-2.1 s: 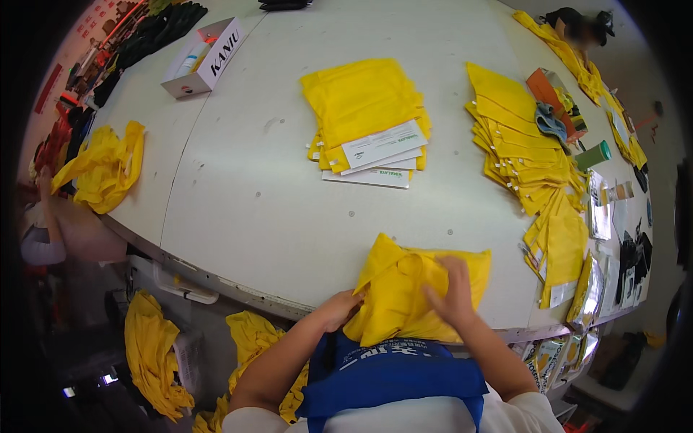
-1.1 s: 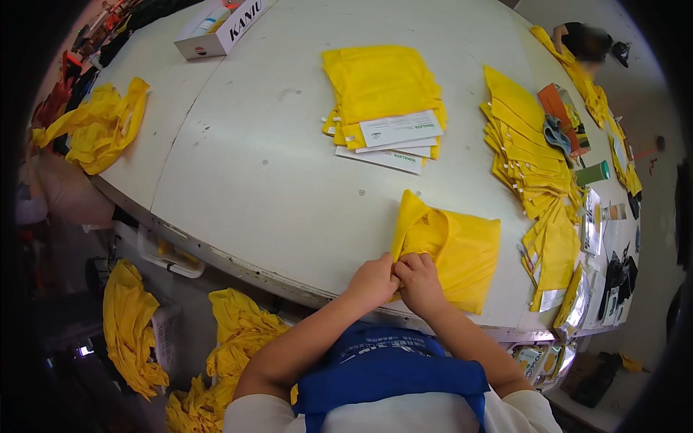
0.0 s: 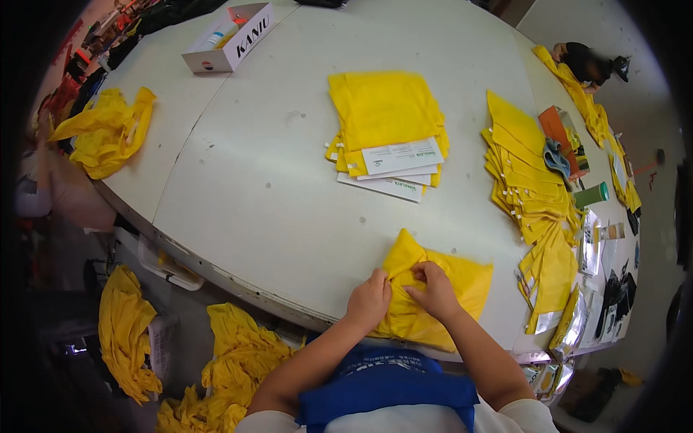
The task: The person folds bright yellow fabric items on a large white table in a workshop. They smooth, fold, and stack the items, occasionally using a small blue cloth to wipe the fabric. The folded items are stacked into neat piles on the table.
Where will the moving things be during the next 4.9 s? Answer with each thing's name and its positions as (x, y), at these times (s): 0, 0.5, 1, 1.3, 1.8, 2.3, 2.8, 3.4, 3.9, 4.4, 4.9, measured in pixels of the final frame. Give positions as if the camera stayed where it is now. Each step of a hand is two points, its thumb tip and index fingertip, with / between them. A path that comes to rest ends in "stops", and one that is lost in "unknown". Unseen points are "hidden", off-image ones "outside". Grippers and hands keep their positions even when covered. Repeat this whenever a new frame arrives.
yellow zippered pouch: (435, 290) (434, 300) (438, 297) (438, 297) (442, 312) (434, 312) (435, 305) (436, 298) (436, 294) (442, 294) (445, 296)
left hand: (389, 284)/(385, 275) (400, 299)/(399, 289) (523, 407)/(528, 400) (515, 405)/(520, 396) (435, 291)/(435, 272) (402, 321)/(394, 281) (401, 312)/(384, 273) (390, 312)/(387, 300) (399, 304)/(393, 298) (402, 304)/(399, 296) (420, 307)/(418, 295)
right hand: (407, 289)/(415, 273) (417, 281)/(419, 271) (355, 335)/(351, 345) (363, 343)/(352, 352) (429, 278)/(431, 261) (418, 301)/(432, 263) (423, 325)/(441, 291) (384, 320)/(411, 283) (395, 324)/(399, 300) (411, 319)/(416, 300) (424, 317)/(441, 290)

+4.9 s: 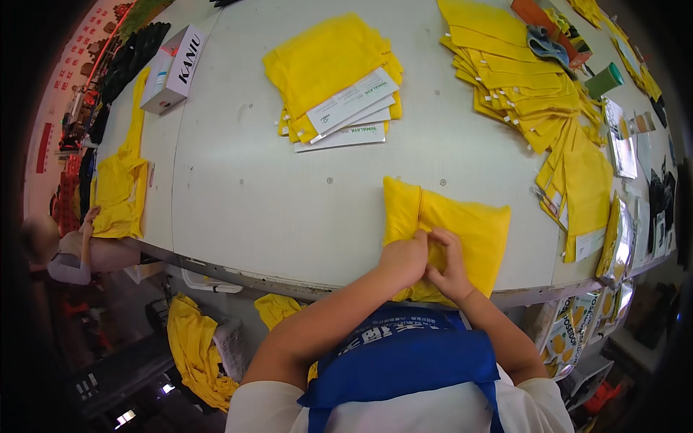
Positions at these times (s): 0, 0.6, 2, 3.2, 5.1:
yellow zippered pouch: (445, 238) (444, 247) (432, 260) (479, 262) (630, 284)
left hand: (421, 256)/(417, 243) (413, 246)/(412, 237) (402, 268)/(404, 239) (426, 294)/(443, 239) (531, 337)/(548, 319)
right hand: (427, 266)/(436, 233) (408, 302)/(406, 296) (429, 257)/(438, 228) (536, 238)/(529, 201) (574, 235)/(572, 236)

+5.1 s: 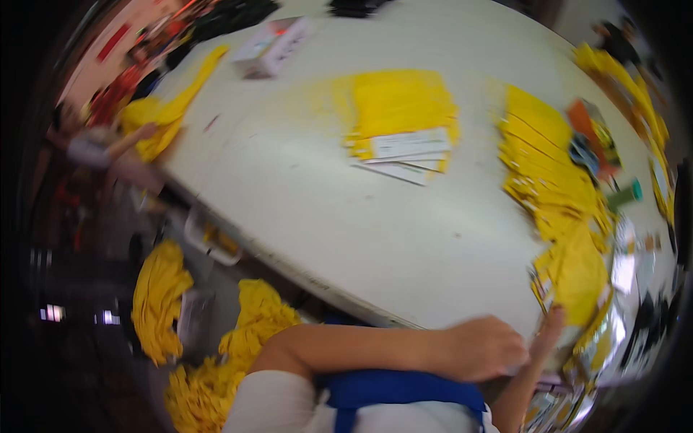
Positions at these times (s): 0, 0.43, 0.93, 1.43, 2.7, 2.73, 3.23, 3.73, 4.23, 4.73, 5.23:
yellow hooded raincoat: hidden (292, 385) (292, 385) (278, 414) (289, 388) (292, 387) (225, 425) outside (169, 348) (91, 84) outside
left hand: (496, 371)/(515, 358) (393, 363)/(405, 351) (290, 359)/(269, 367) outside/(288, 430) (308, 380)/(294, 375) (308, 381)/(295, 376) outside unknown
right hand: (555, 315)/(552, 316) (269, 320)/(280, 343) (300, 323)/(306, 330) (318, 348)/(321, 341) (322, 372)/(318, 370) (325, 376)/(320, 375) (300, 377)/(297, 370) (138, 367)/(99, 333) (60, 325)/(61, 325) unknown

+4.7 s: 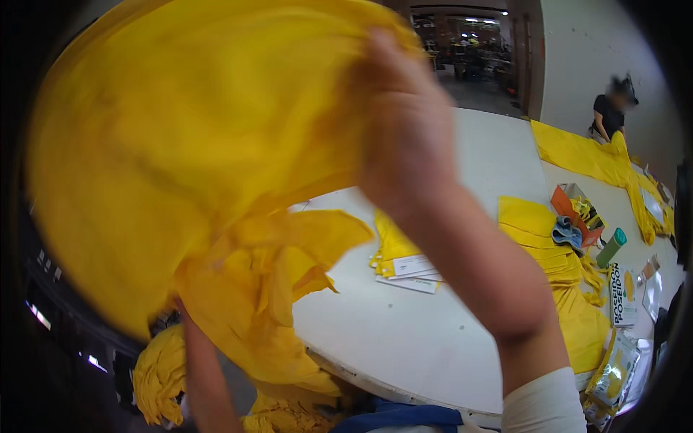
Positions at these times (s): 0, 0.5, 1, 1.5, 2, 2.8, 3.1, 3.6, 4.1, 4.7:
yellow hooded raincoat: (211, 173) (435, 129) (436, 210) (431, 225) (448, 249) (434, 289) (433, 287) (441, 291) (442, 296) (429, 296)
left hand: (180, 245)/(168, 223) (476, 138)/(482, 118) (402, 321)/(405, 325) (403, 318)/(414, 317) (432, 353)/(446, 343) (371, 380)/(366, 377) (372, 376)/(365, 375) (434, 422)/(436, 430) (380, 389)/(385, 380) (368, 381)/(369, 378)
right hand: (380, 35)/(355, 51) (474, 299)/(481, 281) (451, 304)/(461, 294) (354, 344)/(361, 332) (494, 335)/(488, 318) (490, 363)/(497, 351) (479, 398)/(485, 379) (493, 379)/(495, 376) (499, 371)/(506, 362) (434, 396)/(453, 379)

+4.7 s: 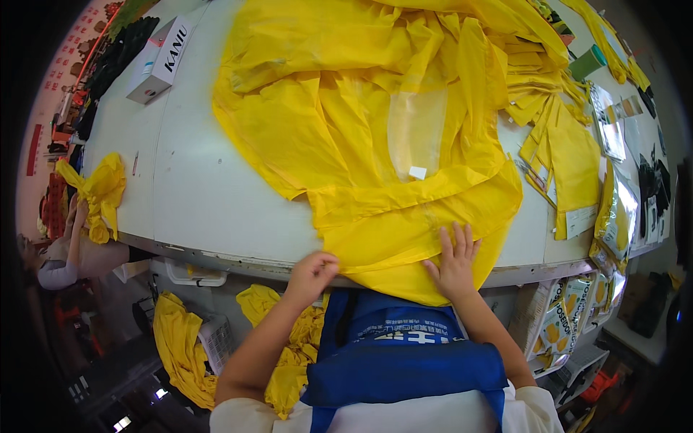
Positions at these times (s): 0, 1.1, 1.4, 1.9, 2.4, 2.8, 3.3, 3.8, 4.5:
yellow hooded raincoat: (368, 119) (377, 112) (378, 104) (386, 93) (377, 98) (373, 92) (376, 90) (370, 89) (357, 80)
left hand: (334, 268)/(334, 263) (395, 279)/(399, 264) (432, 247)/(432, 224) (431, 261)/(445, 225) (430, 244)/(438, 207) (426, 262)/(441, 230) (406, 235)/(408, 214) (419, 234)/(415, 227) (419, 208)/(414, 203)
right hand: (426, 258)/(443, 231) (409, 273)/(413, 244) (441, 272)/(440, 255) (457, 156)/(460, 138) (437, 253)/(434, 226) (464, 259)/(455, 235) (451, 213)/(463, 211) (446, 236)/(444, 224) (438, 197)/(439, 174)

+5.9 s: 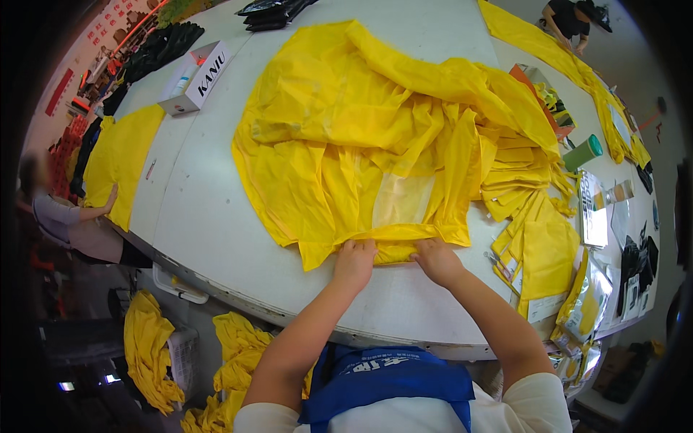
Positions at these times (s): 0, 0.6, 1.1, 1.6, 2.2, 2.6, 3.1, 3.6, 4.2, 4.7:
yellow hooded raincoat: (363, 146) (361, 142) (363, 171) (365, 165) (356, 163) (356, 168) (375, 190) (375, 206) (338, 197) (302, 207)
left hand: (370, 257)/(370, 251) (358, 249)/(359, 241) (383, 267)/(386, 259) (412, 278)/(411, 272) (419, 289)/(413, 286) (352, 273)/(349, 271) (445, 351)/(443, 348) (462, 165)/(470, 150) (249, 170)/(278, 161) (282, 241)/(270, 224)
right hand: (414, 259)/(418, 252) (416, 257)/(419, 246) (403, 276)/(407, 266) (431, 275)/(426, 264) (426, 289)/(427, 282) (456, 290)/(456, 286) (469, 158)/(474, 166) (449, 231)/(447, 230) (453, 317)/(445, 308) (390, 384)/(377, 367)

